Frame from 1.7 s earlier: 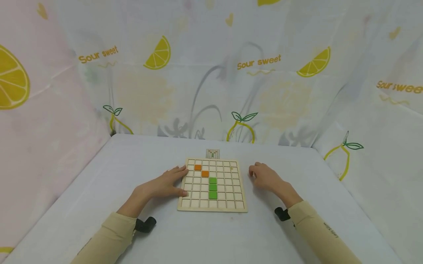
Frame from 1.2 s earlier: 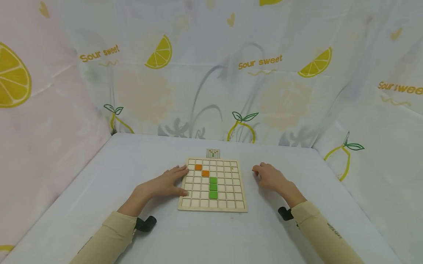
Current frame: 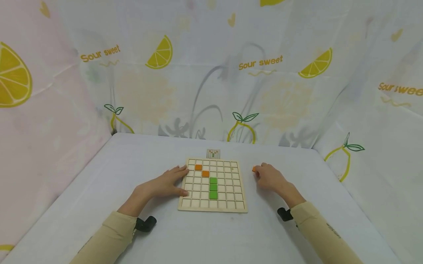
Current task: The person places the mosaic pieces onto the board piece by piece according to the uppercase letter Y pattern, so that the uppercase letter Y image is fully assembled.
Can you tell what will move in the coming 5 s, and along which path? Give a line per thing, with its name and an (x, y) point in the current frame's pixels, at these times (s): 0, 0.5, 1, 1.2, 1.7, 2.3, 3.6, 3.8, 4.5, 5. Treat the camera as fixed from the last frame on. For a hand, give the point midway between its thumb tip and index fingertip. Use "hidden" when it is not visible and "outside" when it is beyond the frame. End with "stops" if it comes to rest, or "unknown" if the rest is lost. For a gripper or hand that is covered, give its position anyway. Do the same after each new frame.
orange square mosaic tile: hidden hidden hidden hidden (242, 173) (236, 173) (230, 174) (229, 174) (228, 173) (224, 174)
right hand: (255, 178) (251, 177) (246, 176) (243, 175) (238, 176) (231, 175) (225, 178) (224, 178) (223, 177) (219, 177)

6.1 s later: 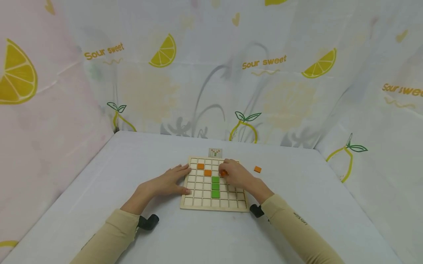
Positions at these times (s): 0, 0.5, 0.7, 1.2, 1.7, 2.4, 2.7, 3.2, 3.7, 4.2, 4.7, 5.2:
right hand: (217, 175) (218, 176) (218, 175) (217, 176) (219, 174) (219, 176) (219, 176) (221, 175) (226, 173) (234, 172) (241, 172) (249, 171)

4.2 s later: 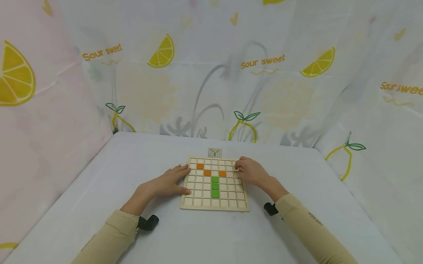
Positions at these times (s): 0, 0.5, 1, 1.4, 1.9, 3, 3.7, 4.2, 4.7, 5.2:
orange square mosaic tile: hidden hidden hidden (256, 169) (256, 169) (247, 169) (241, 168) (236, 166) (232, 166) (230, 168)
right hand: (234, 171) (241, 172) (249, 171) (251, 170) (250, 170) (242, 170) (237, 170) (231, 170) (228, 170) (225, 170)

